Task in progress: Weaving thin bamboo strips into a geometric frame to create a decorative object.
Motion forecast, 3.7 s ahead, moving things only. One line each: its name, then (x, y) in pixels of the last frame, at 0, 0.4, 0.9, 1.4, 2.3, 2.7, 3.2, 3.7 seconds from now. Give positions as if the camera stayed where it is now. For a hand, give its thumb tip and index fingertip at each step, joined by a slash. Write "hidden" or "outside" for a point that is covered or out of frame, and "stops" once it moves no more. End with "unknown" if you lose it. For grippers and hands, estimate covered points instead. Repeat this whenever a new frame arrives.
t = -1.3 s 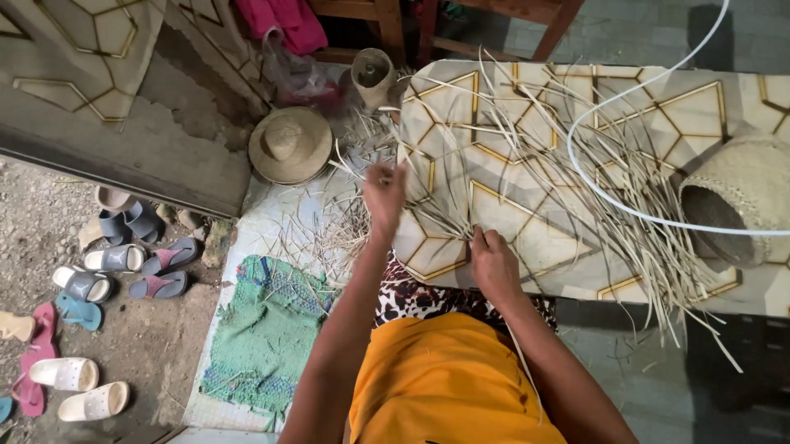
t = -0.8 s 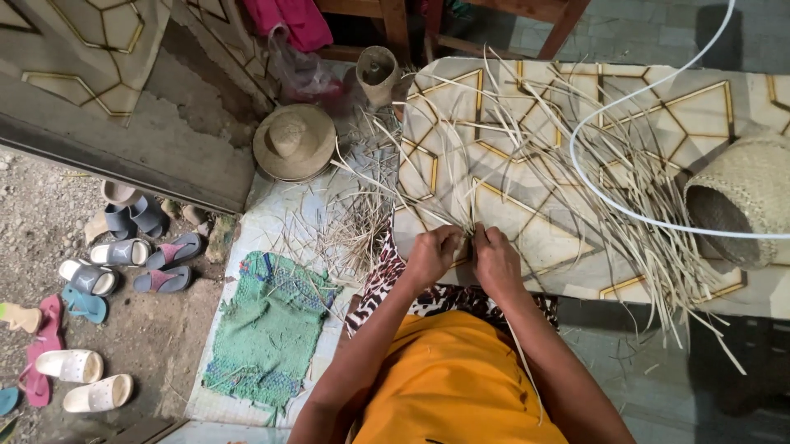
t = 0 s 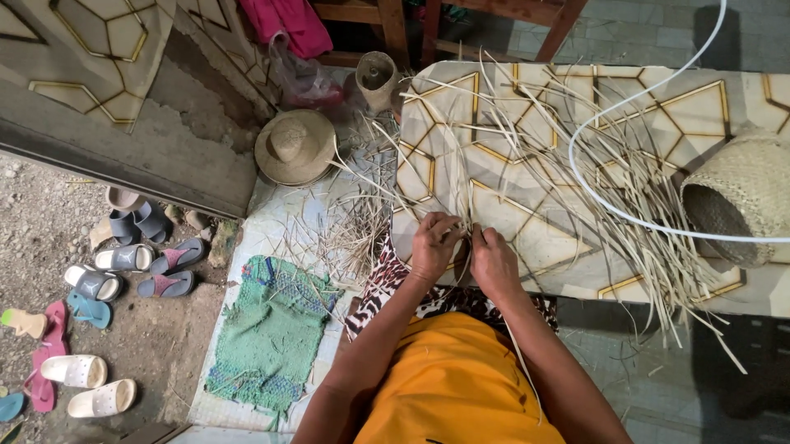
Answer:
partly woven bundle of bamboo strips: (457, 212) (457, 212) (457, 211) (457, 209) (456, 208) (460, 212) (461, 212) (456, 192)
left hand: (464, 229)/(458, 225) (465, 229)/(460, 223) (466, 231)/(463, 219) (465, 231)/(466, 216) (464, 216)/(460, 237) (468, 220)/(468, 231) (450, 178)/(453, 190) (478, 226)/(469, 193)

